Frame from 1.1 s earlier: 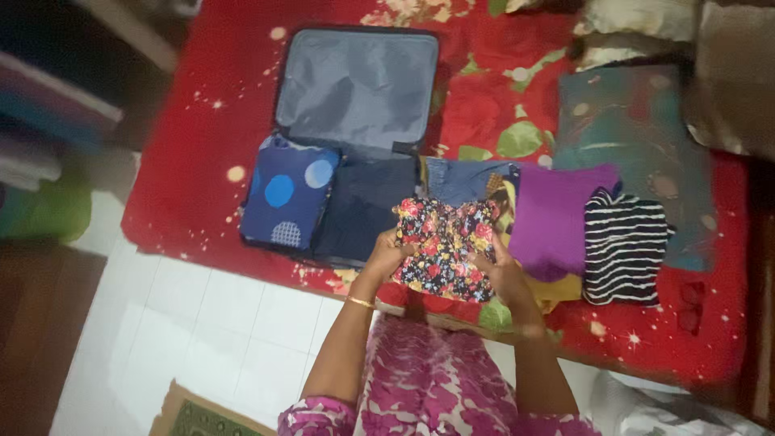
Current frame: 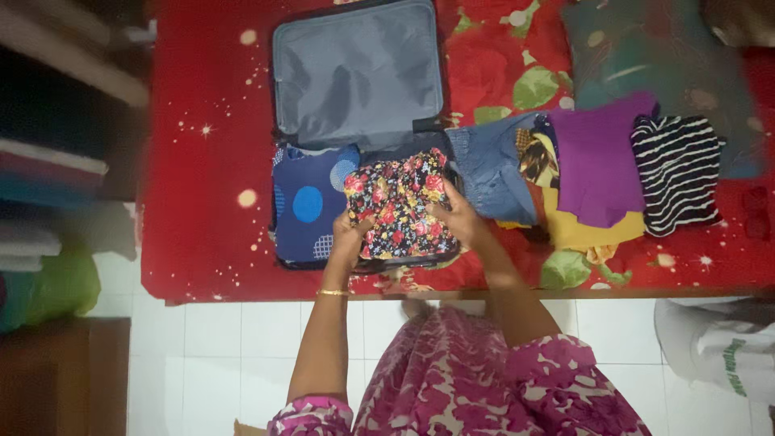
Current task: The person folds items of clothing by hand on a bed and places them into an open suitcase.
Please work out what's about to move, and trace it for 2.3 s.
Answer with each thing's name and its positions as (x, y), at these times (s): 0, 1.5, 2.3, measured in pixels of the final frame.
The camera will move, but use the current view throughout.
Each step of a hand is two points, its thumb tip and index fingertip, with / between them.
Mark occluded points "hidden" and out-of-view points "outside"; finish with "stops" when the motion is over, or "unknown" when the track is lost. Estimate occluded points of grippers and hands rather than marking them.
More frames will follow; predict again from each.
left hand: (375, 219)/(370, 203) (392, 250)/(396, 201) (404, 232)/(405, 179)
right hand: (430, 208)/(434, 181) (398, 236)/(407, 206) (406, 213)/(412, 180)

